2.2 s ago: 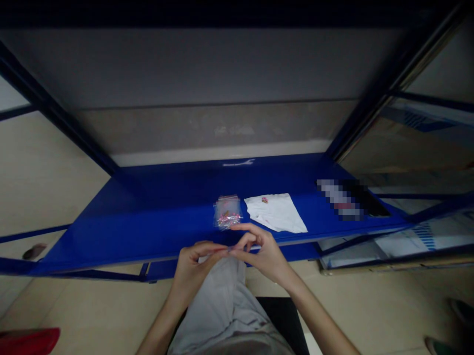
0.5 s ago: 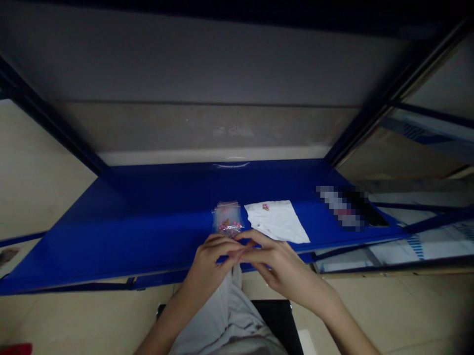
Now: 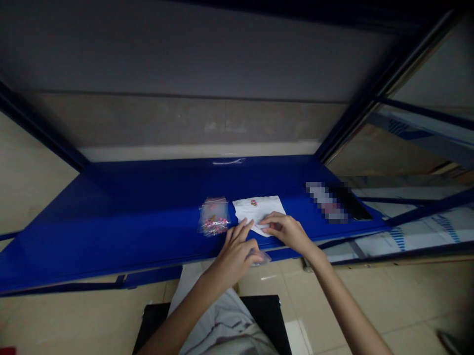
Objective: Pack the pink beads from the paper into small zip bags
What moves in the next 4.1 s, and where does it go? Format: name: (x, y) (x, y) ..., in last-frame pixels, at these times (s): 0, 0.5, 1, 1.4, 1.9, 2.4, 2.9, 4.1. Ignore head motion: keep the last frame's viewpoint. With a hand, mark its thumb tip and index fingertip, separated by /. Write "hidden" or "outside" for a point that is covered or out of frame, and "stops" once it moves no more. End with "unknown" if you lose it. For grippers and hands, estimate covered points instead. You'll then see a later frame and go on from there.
small clear zip bag: (259, 257) (253, 249) (227, 245) (229, 243) (207, 240) (199, 231) (206, 225) (216, 238)
pink bead: hidden (256, 224) (258, 223) (244, 229) hidden hidden hidden hidden
pink bead: hidden hidden hidden hidden hidden (251, 230) (256, 221) (225, 228)
left hand: (260, 260)/(258, 259) (253, 249)/(253, 251) (235, 241)/(221, 249) (228, 241)/(224, 247) (208, 235)/(213, 229) (196, 217)/(199, 216) (206, 213)/(205, 208) (227, 230)/(227, 229)
right hand: (264, 229)/(259, 224) (257, 227)/(254, 223) (259, 226)/(260, 227) (247, 231)/(247, 228) (210, 233)/(208, 235) (245, 206)/(240, 204) (259, 224)/(257, 223) (229, 231)/(228, 227)

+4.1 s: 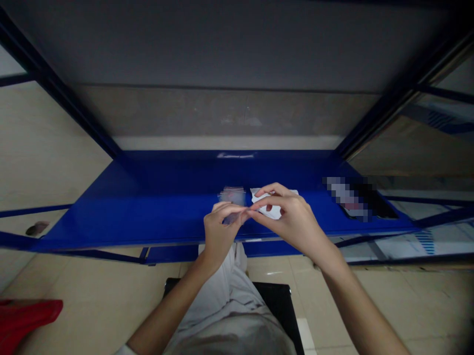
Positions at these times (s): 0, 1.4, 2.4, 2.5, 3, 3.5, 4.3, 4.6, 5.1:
small clear zip bag: (238, 218) (231, 209) (270, 227) (270, 217) (238, 214) (240, 218) (239, 219) (242, 214) (236, 224)
left hand: (248, 213)/(248, 212) (230, 201)/(232, 200) (273, 225)/(275, 226) (271, 217)/(272, 219) (241, 209)/(241, 209) (244, 210)/(243, 211) (245, 218)/(248, 211) (240, 214)/(247, 211) (236, 215)/(237, 219)
right hand: (251, 211)/(250, 209) (256, 192)/(252, 183) (268, 210)/(266, 208) (270, 212)/(267, 210) (264, 227)/(260, 224) (272, 211)/(269, 209) (251, 219)/(242, 215) (268, 210)/(260, 206) (269, 215)/(262, 208)

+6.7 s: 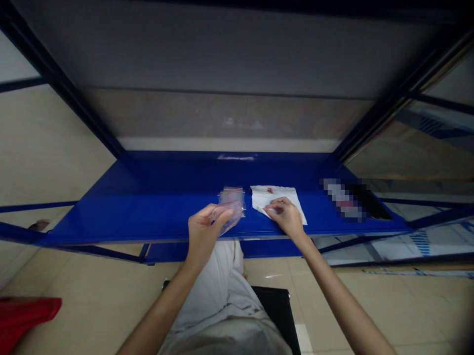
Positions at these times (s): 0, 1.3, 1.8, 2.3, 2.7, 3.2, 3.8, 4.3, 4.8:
small clear zip bag: (229, 215) (241, 218) (238, 218) (220, 217) (217, 216) (223, 219) (226, 221) (223, 215) (227, 211)
left hand: (232, 210)/(231, 213) (242, 212)/(243, 212) (240, 208)/(240, 208) (217, 200)/(220, 205) (211, 202)/(211, 199) (218, 210)/(219, 202) (225, 214)/(226, 206) (220, 207)/(220, 199) (222, 202)/(224, 198)
right hand: (266, 208)/(268, 208) (250, 215)/(247, 213) (249, 220)/(247, 206) (283, 191)/(280, 190) (276, 191)/(275, 191) (275, 193)/(274, 192) (270, 190)/(274, 190) (272, 190)/(277, 190) (276, 190)/(277, 191)

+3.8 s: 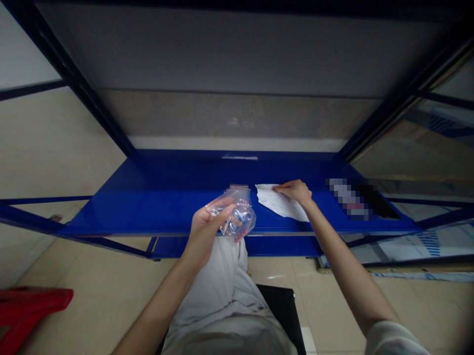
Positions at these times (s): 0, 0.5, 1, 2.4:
small clear zip bag: (234, 214) (231, 208) (234, 205) (247, 204)
left hand: (234, 207)/(233, 201) (228, 201)/(228, 193) (230, 196)/(232, 192) (255, 205)/(250, 209)
right hand: (274, 188)/(279, 188) (277, 188)/(282, 189) (281, 188)/(282, 189) (269, 192)/(268, 192)

